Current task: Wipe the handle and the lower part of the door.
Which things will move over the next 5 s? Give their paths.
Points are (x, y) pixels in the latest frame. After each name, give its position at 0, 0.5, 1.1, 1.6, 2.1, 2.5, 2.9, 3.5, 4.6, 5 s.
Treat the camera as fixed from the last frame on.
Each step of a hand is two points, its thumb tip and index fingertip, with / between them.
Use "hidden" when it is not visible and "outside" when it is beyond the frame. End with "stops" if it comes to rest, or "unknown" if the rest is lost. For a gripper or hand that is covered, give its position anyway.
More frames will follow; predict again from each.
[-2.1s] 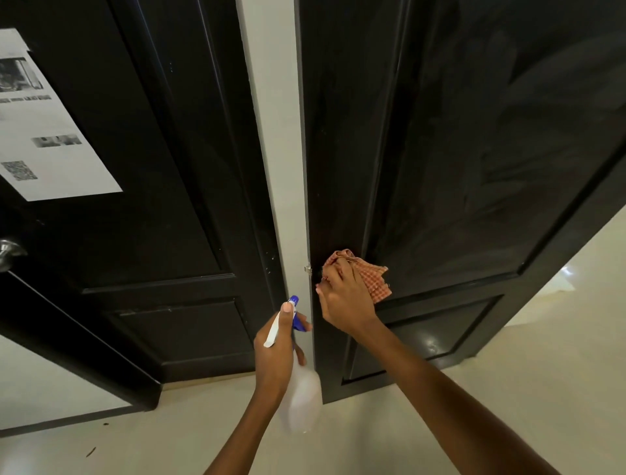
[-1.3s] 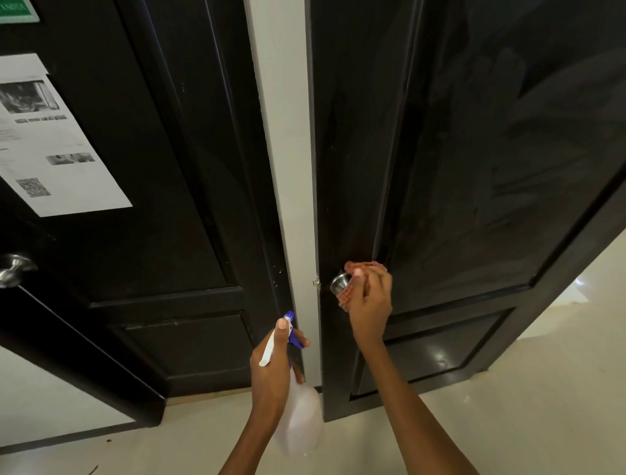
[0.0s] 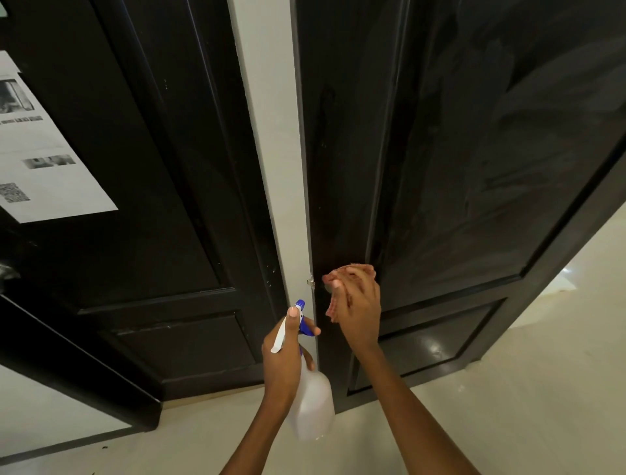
white spray bottle with blue trigger: (309, 382) (295, 397) (297, 394) (294, 398) (302, 399) (302, 405) (293, 406) (283, 415) (272, 405) (270, 411)
red checkered cloth: (339, 284) (342, 312) (372, 293) (344, 294) (345, 300) (326, 284) (351, 286) (340, 322) (341, 289) (357, 287)
left hand: (291, 313)/(308, 324) (276, 321)/(299, 336) (274, 319)/(297, 330) (270, 326)/(293, 335) (281, 322)/(306, 334) (281, 331)/(303, 341) (270, 333)/(292, 340) (255, 344)/(278, 346) (244, 333)/(266, 336) (241, 340)/(266, 343)
right hand: (340, 287)/(341, 276) (365, 298)/(351, 289) (378, 295)/(376, 283) (354, 312)/(338, 285) (357, 310)/(340, 287) (335, 298)/(336, 276) (340, 330)/(332, 305) (363, 310)/(352, 302) (336, 307)/(339, 285) (357, 281)/(362, 277)

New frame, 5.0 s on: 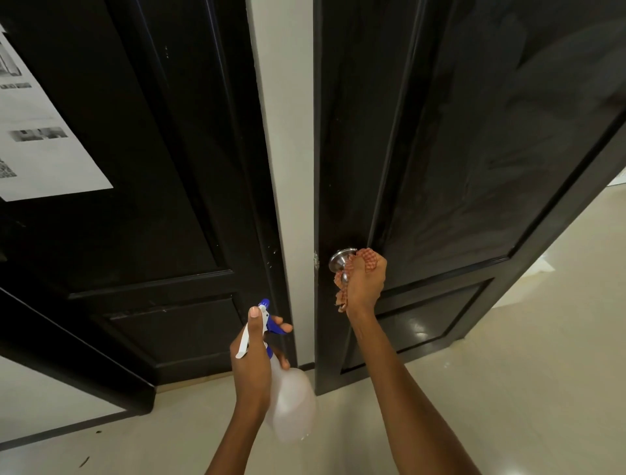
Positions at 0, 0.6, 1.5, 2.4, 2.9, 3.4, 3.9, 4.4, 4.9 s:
white spray bottle with blue trigger: (285, 382) (299, 374) (280, 385) (267, 344) (276, 363) outside outside outside outside
red checkered cloth: (360, 266) (344, 268) (388, 277) (346, 268) (363, 296) (520, 433) outside outside outside
dark paneled door with silver knob: (440, 176) (440, 176) (440, 176) (427, 192) (449, 200) (558, 285) outside outside outside
left hand: (254, 315)/(276, 319) (270, 307)/(293, 314) (246, 317)/(271, 321) (254, 278)/(276, 292) (274, 294)/(293, 308) (359, 401)/(381, 431) (538, 471)/outside outside outside
right hand: (360, 260)/(364, 257) (340, 292)/(343, 264) (390, 274)/(389, 266) (334, 290)/(348, 264) (353, 316)/(368, 289) (513, 445)/(533, 423) outside outside outside

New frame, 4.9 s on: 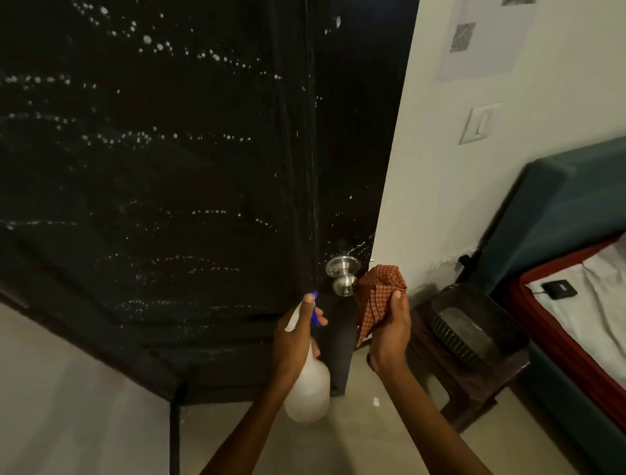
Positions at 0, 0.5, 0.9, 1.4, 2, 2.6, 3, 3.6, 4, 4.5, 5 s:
white spray bottle with blue trigger: (308, 370) (288, 334) (281, 340) (272, 340) (270, 332) (270, 329) (267, 334) (264, 329) stops
red checkered cloth: (377, 296) (367, 287) (358, 280) (347, 258) (346, 253) (346, 255) (339, 251) (323, 273) (338, 254) (330, 253) (332, 251)
left hand: (307, 296)/(320, 314) (304, 268)/(312, 289) (293, 273)/(304, 296) (283, 276)/(293, 295) (276, 269)/(287, 285) (276, 265)/(288, 280) (273, 269)/(287, 287) (270, 264)/(284, 282) (270, 262)/(284, 281) (277, 260)/(291, 277) (272, 263)/(287, 280)
right hand: (395, 297)/(388, 284) (380, 288)/(381, 276) (366, 279)/(369, 267) (321, 284)/(322, 262) (349, 254)/(347, 250) (319, 271)/(325, 258) (342, 247)/(346, 243) (355, 278)/(334, 260) (347, 253)/(348, 243) (327, 257)/(339, 244) (333, 251)/(343, 247)

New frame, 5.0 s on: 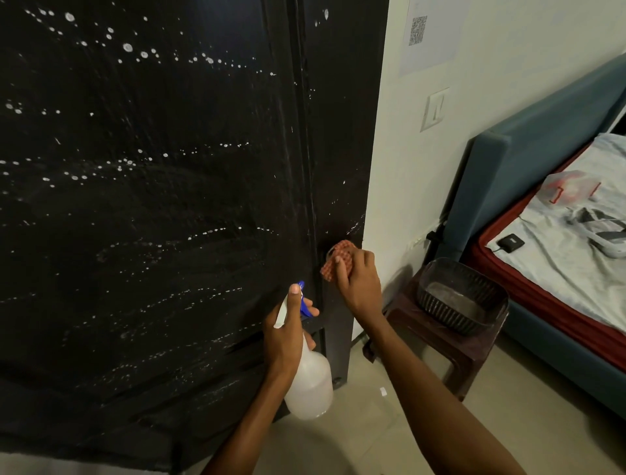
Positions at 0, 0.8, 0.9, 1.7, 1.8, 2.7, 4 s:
white spray bottle with blue trigger: (308, 362) (309, 373) (310, 373) (309, 364) (314, 361) (349, 347) (355, 346)
red checkered cloth: (337, 260) (351, 265) (348, 269) (350, 269) (351, 269) (360, 268) (339, 259)
left hand: (295, 289)/(311, 303) (295, 299)/(313, 313) (295, 298)/(313, 312) (296, 292)/(312, 304) (299, 290)/(315, 301) (325, 282)/(338, 291) (323, 286)/(336, 295)
right hand: (340, 259)/(346, 253) (352, 268)/(362, 255) (341, 277)/(360, 253) (344, 278)/(350, 248) (348, 277)/(351, 248) (357, 269)/(352, 248) (343, 267)/(339, 250)

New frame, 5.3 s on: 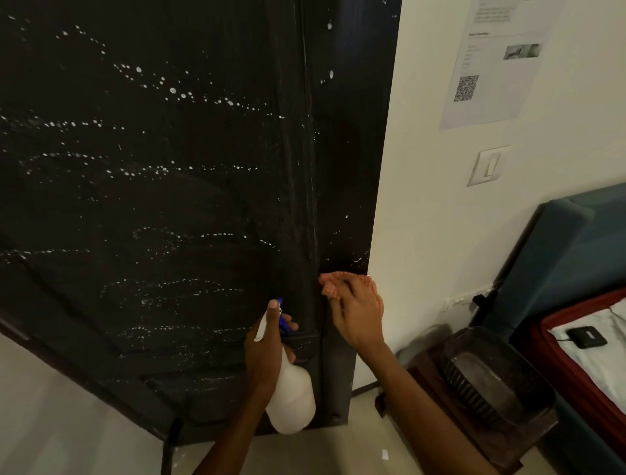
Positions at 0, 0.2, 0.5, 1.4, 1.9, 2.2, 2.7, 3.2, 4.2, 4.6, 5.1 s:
white spray bottle with blue trigger: (289, 376) (282, 371) (253, 369) (236, 349) (245, 319) (237, 301) (265, 339) (255, 336) (250, 359) (258, 361) (227, 361)
red checkered cloth: (343, 283) (344, 318) (313, 311) (366, 298) (382, 259) (350, 235) (389, 261) (363, 256) (332, 310) (362, 289) (303, 276)
left hand: (273, 305)/(290, 321) (271, 298)/(288, 316) (250, 294)/(269, 310) (250, 279)/(265, 297) (244, 248)/(265, 267) (223, 226)/(252, 246) (261, 262)/(282, 284) (256, 260)/(275, 281) (253, 286)/(269, 301) (261, 288)/(275, 305) (222, 287)/(243, 300)
right hand: (338, 293)/(338, 281) (362, 300)/(352, 294) (341, 316)/(327, 300) (379, 294)/(374, 287) (375, 265)/(378, 256) (378, 235)/(371, 232) (377, 267)/(379, 259) (349, 250)/(362, 250) (319, 308)/(321, 305) (345, 299)/(358, 291) (279, 270)/(299, 266)

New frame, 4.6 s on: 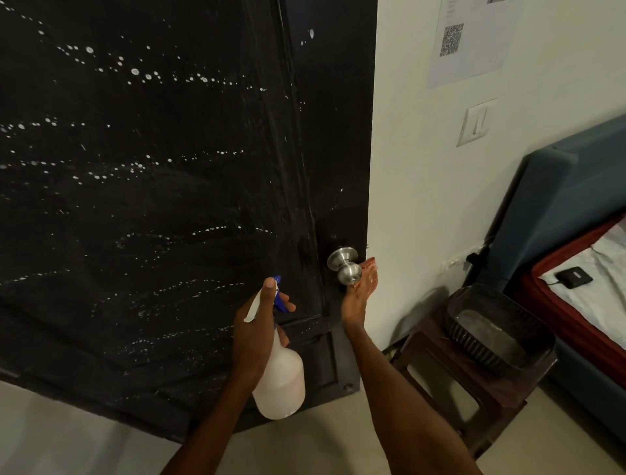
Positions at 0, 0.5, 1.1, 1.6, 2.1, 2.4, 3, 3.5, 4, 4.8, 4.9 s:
white spray bottle with blue trigger: (278, 358) (246, 365) (248, 330) (181, 241) outside outside hidden hidden hidden hidden outside
red checkered cloth: (366, 266) (305, 263) (361, 193) (355, 101) hidden hidden hidden hidden hidden hidden outside
dark paneled door with silver knob: (191, 208) (191, 208) (191, 208) (191, 208) (191, 208) (191, 208) (191, 208) (191, 208) outside outside outside
left hand: (269, 284)/(284, 298) (227, 289)/(249, 298) (226, 250)/(255, 268) (126, 115)/(184, 151) unknown
right hand: (350, 279)/(361, 269) (280, 261)/(299, 253) (332, 198)/(361, 176) (313, 96)/(366, 58) unknown

